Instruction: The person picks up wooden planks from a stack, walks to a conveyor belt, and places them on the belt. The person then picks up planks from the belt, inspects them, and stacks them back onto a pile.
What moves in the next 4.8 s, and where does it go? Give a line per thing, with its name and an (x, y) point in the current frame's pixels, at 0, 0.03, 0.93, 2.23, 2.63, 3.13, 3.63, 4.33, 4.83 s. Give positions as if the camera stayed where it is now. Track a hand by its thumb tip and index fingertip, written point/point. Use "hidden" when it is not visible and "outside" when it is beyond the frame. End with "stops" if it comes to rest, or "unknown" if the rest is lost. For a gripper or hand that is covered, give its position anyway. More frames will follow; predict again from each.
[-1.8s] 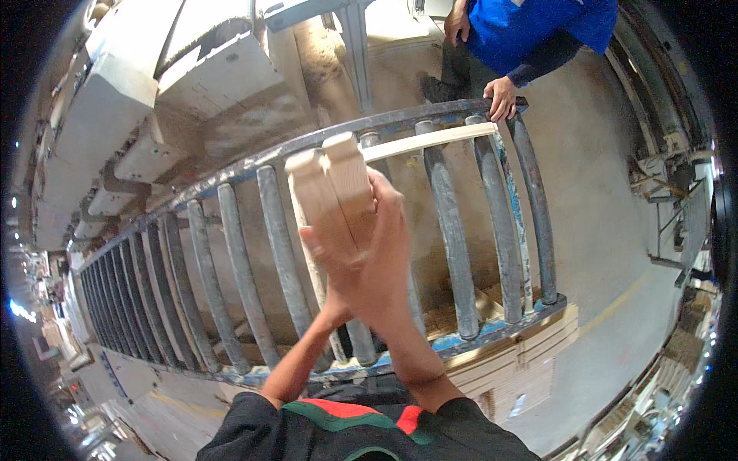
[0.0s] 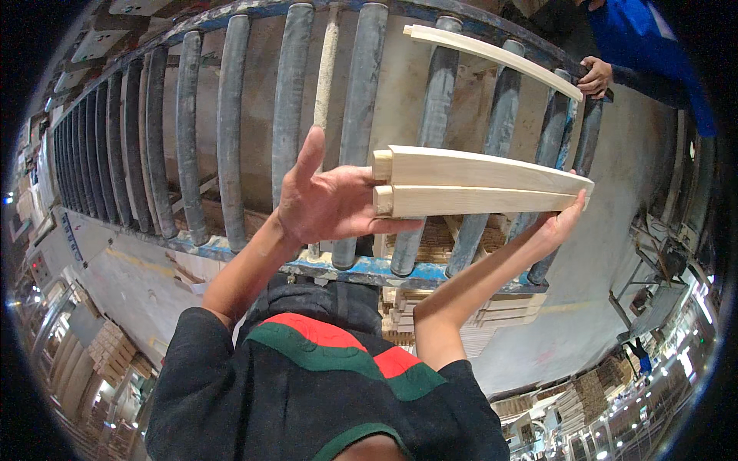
pair of pale wooden planks: (490, 187) (490, 187) (355, 151) (358, 157) (340, 157) (307, 122) (322, 112) (335, 124) (328, 113)
left hand: (301, 123)/(420, 170) (303, 124)/(421, 172) (369, 175)/(376, 148) (364, 172)/(366, 135) (354, 188)/(358, 116) (317, 135)/(334, 79) (323, 49)/(337, 42) (325, 49)/(333, 50) (326, 56)/(333, 48)
right hand: (585, 192)/(575, 173) (584, 193)/(574, 176) (390, 225)/(396, 157) (375, 225)/(411, 165) (354, 185)/(376, 142) (333, 160)/(350, 98) (329, 102)/(336, 72) (340, 98)/(351, 79) (331, 81)/(339, 65)

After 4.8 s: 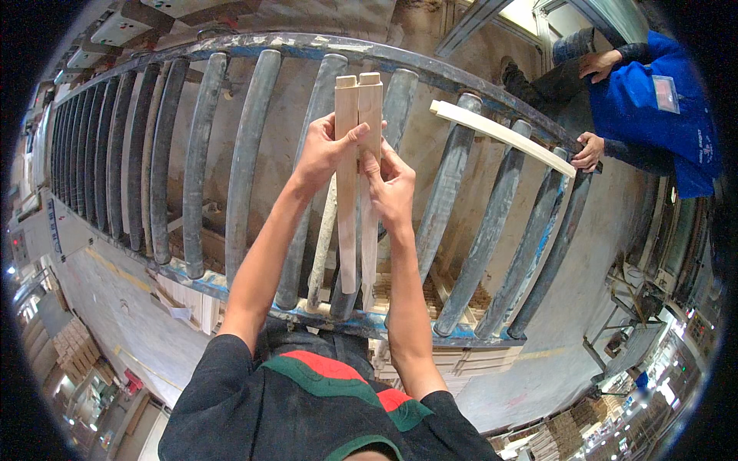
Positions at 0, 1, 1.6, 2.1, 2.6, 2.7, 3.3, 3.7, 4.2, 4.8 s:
pair of pale wooden planks: (359, 184) (373, 179) (346, 196) (337, 199) (335, 205) (335, 205) (354, 150) (393, 185) (401, 246) (408, 276)
left hand: (369, 129)/(372, 118) (394, 158)/(400, 131) (302, 61)/(322, 61) (306, 92)/(321, 97) (286, 93)/(299, 93) (267, 90)/(287, 86) (249, 138)/(264, 129) (321, 226)/(341, 219) (377, 288)/(368, 280) (376, 323)/(370, 314)
right hand: (366, 153)/(372, 134) (376, 191)/(388, 159) (402, 196)/(329, 204) (370, 157)/(318, 157) (362, 162)/(309, 166) (366, 168)/(312, 175) (437, 191)/(391, 149) (438, 161)/(438, 139) (412, 237)/(402, 203) (456, 267)/(433, 227)

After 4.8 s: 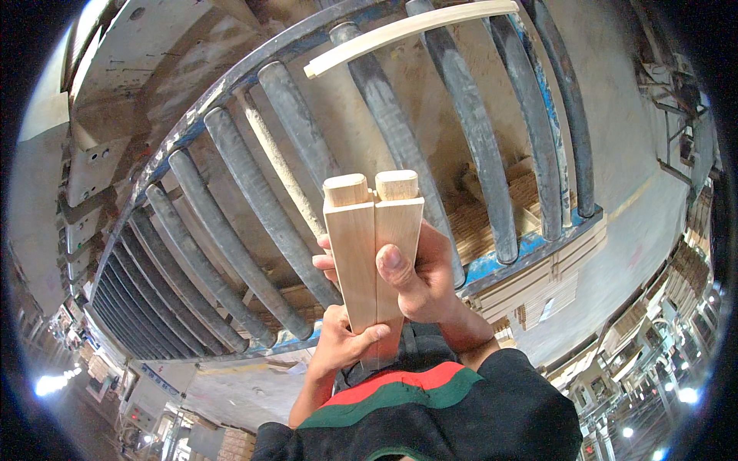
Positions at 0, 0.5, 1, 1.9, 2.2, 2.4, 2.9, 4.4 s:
pair of pale wooden planks: (374, 271) (379, 269) (375, 227) (409, 227) (406, 226) (397, 222) (391, 220) (409, 320)
left hand: (388, 325)/(384, 314) (391, 324)/(388, 314) (369, 148)/(373, 158) (392, 126)/(404, 140) (384, 137)/(406, 144) (376, 131)/(398, 133) (364, 150)/(385, 149) (401, 353)/(411, 323)
right hand: (380, 255)/(350, 212) (386, 246)/(355, 211) (353, 44)/(327, 56) (360, 38)/(336, 52) (353, 41)/(330, 57) (349, 41)/(327, 59) (341, 60)/(320, 74) (366, 407)/(354, 300)

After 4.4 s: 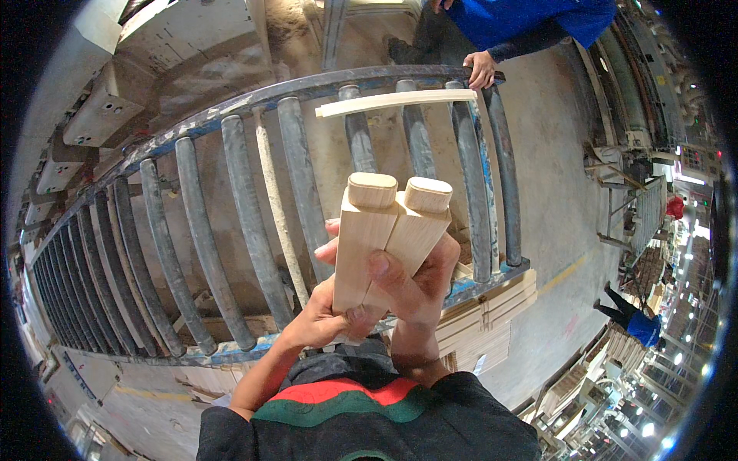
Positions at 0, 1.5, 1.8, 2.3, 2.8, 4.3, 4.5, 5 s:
pair of pale wooden planks: (381, 256) (365, 310) (359, 310) (359, 278) (364, 262) (388, 271) (390, 272) (383, 268)
left hand: (361, 315)/(370, 293) (347, 303)/(346, 282) (345, 303)/(341, 282) (358, 313)/(350, 290) (372, 318)/(364, 301) (374, 322)/(369, 295) (375, 324)/(370, 292) (312, 310)/(338, 286)
right hand: (370, 257)/(366, 203) (356, 353)/(393, 282) (348, 346)/(373, 287) (337, 302)/(366, 251) (362, 238)/(381, 208) (358, 293)/(352, 246) (361, 289)/(352, 252) (460, 185)/(447, 163)

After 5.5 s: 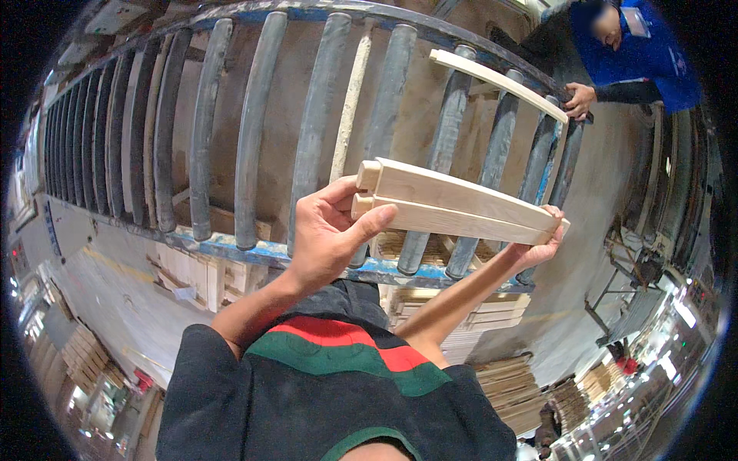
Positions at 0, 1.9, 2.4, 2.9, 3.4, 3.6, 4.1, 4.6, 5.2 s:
pair of pale wooden planks: (464, 207) (494, 103) (495, 107) (495, 106) (495, 99) stops
left hand: (391, 213)/(389, 177) (438, 76)/(435, 75) (439, 71)/(432, 78) (439, 70)/(424, 77) (438, 68)/(418, 54) (438, 66)/(423, 52) (423, 72)/(418, 64) (426, 74)/(424, 70) (439, 83)/(434, 73)
right hand: (560, 228)/(562, 218) (534, 121)/(533, 121) (537, 121)/(534, 120) (535, 112)/(532, 115) (532, 114)/(532, 112) (533, 113)/(533, 110) (536, 121)/(534, 120) stops

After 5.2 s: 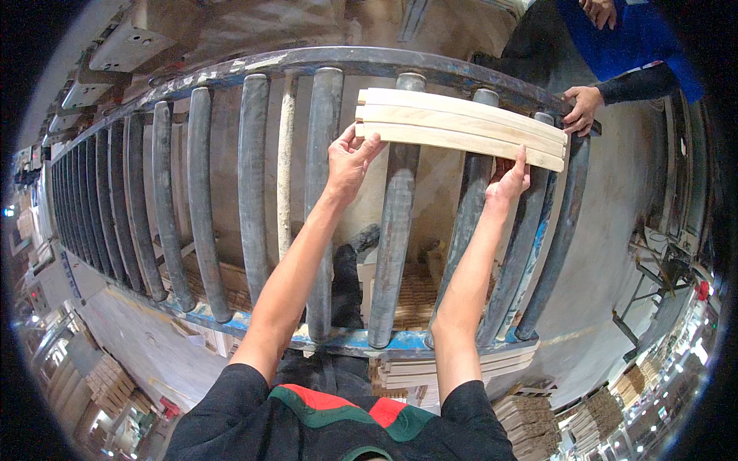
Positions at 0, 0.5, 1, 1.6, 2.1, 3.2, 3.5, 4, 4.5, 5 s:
pair of pale wooden planks: (461, 129) (463, 136) (461, 129) (464, 129) (470, 133) (475, 128) (495, 135) (504, 140) (489, 132) (479, 132)
left hand: (376, 135)/(374, 120) (374, 138)/(372, 146) (378, 131)/(366, 113) (363, 129)/(351, 109) (367, 136)/(348, 110) (404, 192)/(377, 163) (471, 179)/(478, 127) (478, 150)/(502, 114) (486, 159)/(505, 117) (487, 157)/(509, 119)
right hand: (522, 148)/(521, 145) (528, 166)/(522, 162) (522, 153)/(516, 153) (513, 145)/(515, 142) (514, 146)/(514, 145) (569, 159)/(563, 156) (564, 159)/(556, 158) (565, 155)/(558, 154) (559, 148)/(549, 151) (562, 129)/(551, 135)

